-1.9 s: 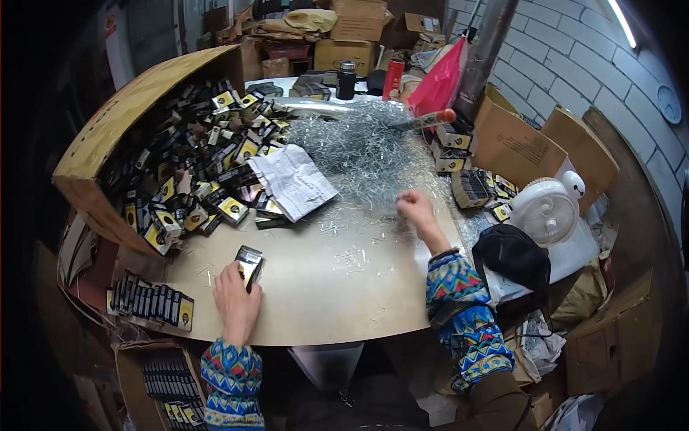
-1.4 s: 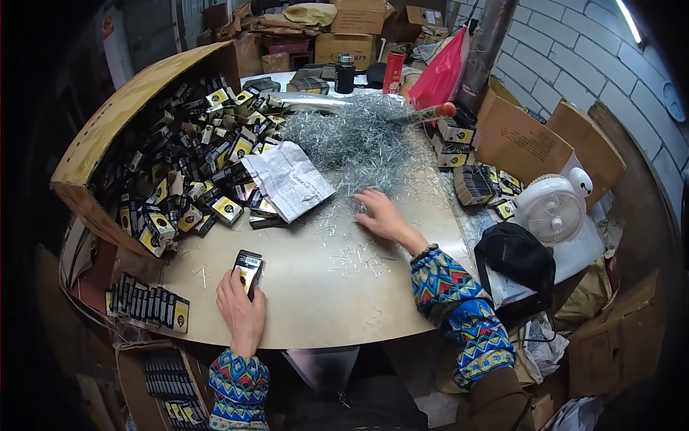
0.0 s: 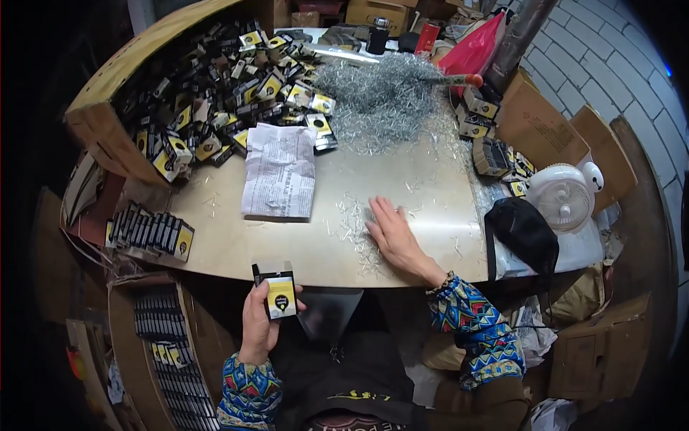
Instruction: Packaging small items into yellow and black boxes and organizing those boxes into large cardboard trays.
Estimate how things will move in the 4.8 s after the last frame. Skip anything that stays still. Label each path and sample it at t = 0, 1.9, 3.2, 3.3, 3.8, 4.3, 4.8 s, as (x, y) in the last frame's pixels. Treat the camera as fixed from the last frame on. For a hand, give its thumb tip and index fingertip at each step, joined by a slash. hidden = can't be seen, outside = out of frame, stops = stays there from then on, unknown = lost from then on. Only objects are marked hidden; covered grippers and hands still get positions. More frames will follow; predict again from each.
small yellow and black box: (280, 296) (315, 335) (320, 324) (320, 324) (318, 323) (311, 313) (203, 242)
left hand: (263, 281)/(285, 278) (330, 347)/(302, 316) (332, 332)/(306, 307) (331, 332)/(307, 308) (323, 328)/(304, 307) (322, 321)/(299, 302) (267, 216)/(277, 196)
right hand: (369, 226)/(371, 201) (330, 330)/(331, 323) (326, 331)/(323, 312) (324, 326)/(324, 305) (321, 324)/(318, 311) (321, 319)/(317, 311) (399, 193)/(400, 182)

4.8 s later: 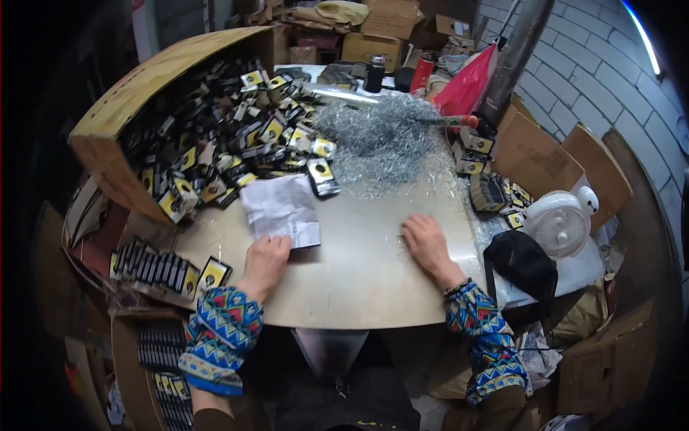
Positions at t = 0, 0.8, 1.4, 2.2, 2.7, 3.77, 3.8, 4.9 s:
small yellow and black box: (213, 277) (218, 274) (222, 272) (200, 273) stops
small yellow and black box: hidden hidden (206, 241) (206, 237) (249, 222) (338, 389) (337, 390) (334, 360)
folded white printed paper: (281, 211) (325, 179) (319, 190) stops
left hand: (277, 255)/(286, 236) (288, 197)/(304, 161) (231, 283)/(214, 274) (190, 251)/(194, 233) (235, 237)/(230, 209) (330, 381)/(332, 373) (331, 381)/(332, 373) (341, 376)/(313, 346)
right hand: (405, 233)/(406, 223) (364, 244)/(365, 222) (333, 259)/(327, 235) (336, 257)/(332, 234) (335, 266)/(332, 246) (352, 350)/(342, 334) (357, 349)/(343, 338) (353, 342)/(350, 335)

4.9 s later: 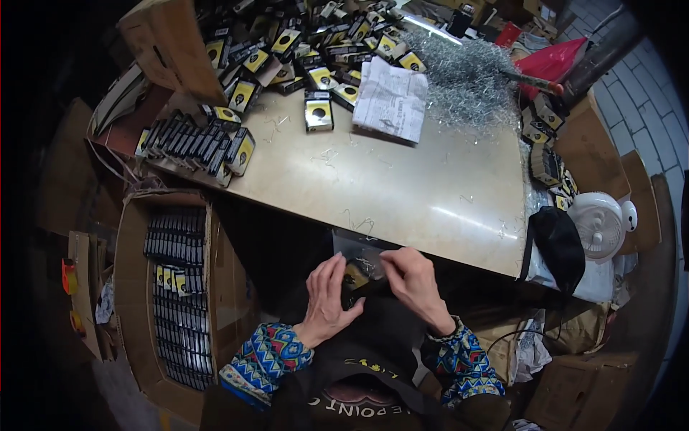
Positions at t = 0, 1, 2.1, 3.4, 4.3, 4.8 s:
small yellow and black box: (356, 279) (352, 259) (349, 262) hidden (255, 128) (255, 128)
small yellow and black box: (318, 111) (318, 111) (318, 111) (308, 105) (334, 154) (322, 243)
left hand: (359, 298)/(341, 257) (363, 275)/(344, 232) (359, 268)/(342, 242) (319, 116)/(297, 98) (326, 176)/(316, 144) (314, 219)/(318, 212)
right hand: (385, 262)/(384, 254) (364, 264)/(364, 244) (357, 263)/(358, 248) (388, 171)/(392, 150) (476, 157)/(479, 145) (416, 196)/(410, 177)

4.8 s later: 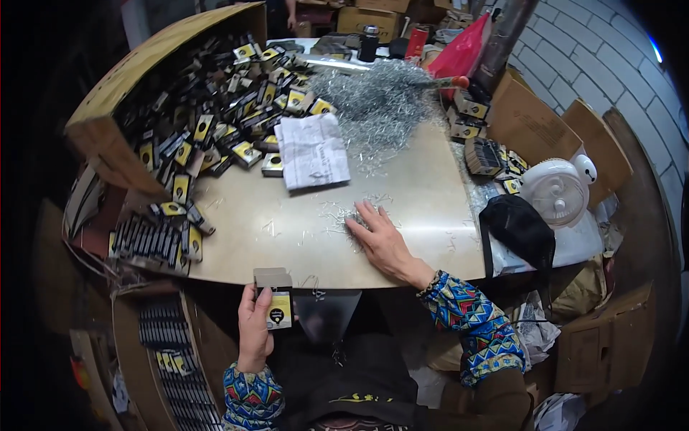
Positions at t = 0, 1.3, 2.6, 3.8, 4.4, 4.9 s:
small yellow and black box: (277, 307) (323, 355) (301, 330) (307, 325) (312, 326) (302, 323)
left hand: (266, 287)/(270, 279) (337, 357)/(322, 342) (330, 333)/(295, 306) (332, 340)/(307, 296) (337, 342)/(309, 297) (326, 326)/(300, 305)
right hand: (357, 237)/(347, 221) (349, 314)/(331, 308) (321, 333)/(316, 315) (325, 332)/(318, 294) (328, 309)/(329, 279) (321, 328)/(314, 317)

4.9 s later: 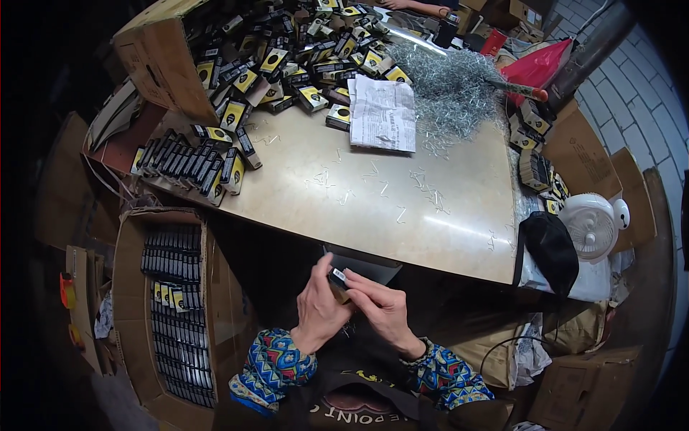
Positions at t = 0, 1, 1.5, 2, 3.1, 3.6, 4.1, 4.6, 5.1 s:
small yellow and black box: (339, 282) (244, 199) (247, 155) (258, 171) stops
small yellow and black box: hidden hidden hidden hidden (346, 156) (344, 167) (335, 179) (311, 268) (333, 324)
folded white printed paper: (382, 114) (382, 114) (382, 114) (393, 74) (419, 114) stops
left hand: (355, 291)/(336, 263) (253, 199)/(235, 184) (276, 165)/(270, 149) (379, 105)/(375, 87) (347, 171)/(335, 149) (342, 182)/(331, 158) (339, 189)/(331, 177) (302, 246)/(313, 242) (330, 311)/(335, 306)
right hand: (352, 292)/(347, 279) (259, 165)/(260, 141) (361, 182)/(364, 160) (389, 168)/(390, 155) (355, 155)/(358, 140) (377, 179)/(377, 159) (392, 206)/(394, 186) (392, 206)/(395, 184) (343, 242)/(354, 214)

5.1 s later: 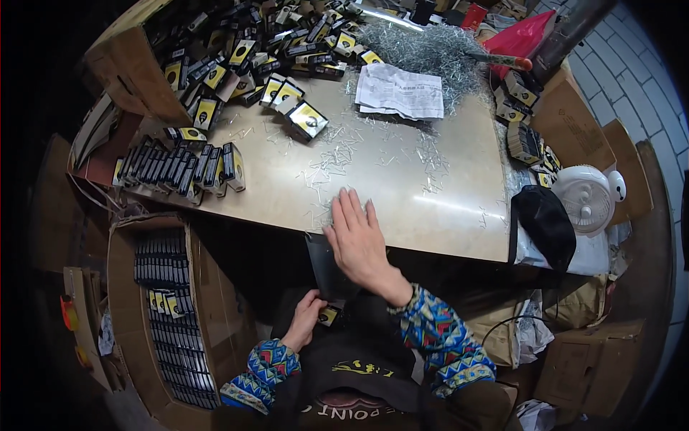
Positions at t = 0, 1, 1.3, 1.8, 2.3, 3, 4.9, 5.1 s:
small yellow and black box: (327, 315) (320, 313) (315, 293) (328, 276) (326, 273) (341, 205) (241, 167) (241, 167)
small yellow and black box: (307, 121) (307, 121) (307, 121) (307, 121) (307, 121) (307, 121) (331, 317) (335, 314)
left hand: (323, 302)/(328, 296) (338, 322)/(311, 291) (337, 306)/(306, 267) (345, 286)/(318, 254) (339, 282)/(319, 253) (344, 220)/(330, 190) (330, 304)/(330, 296) (337, 312)/(333, 300)
right hand: (327, 230)/(336, 200) (337, 320)/(334, 303) (337, 304)/(337, 295) (338, 281)/(335, 262) (336, 271)/(334, 257) (366, 209)/(359, 192) (324, 257)/(322, 233) (365, 273)/(347, 262)

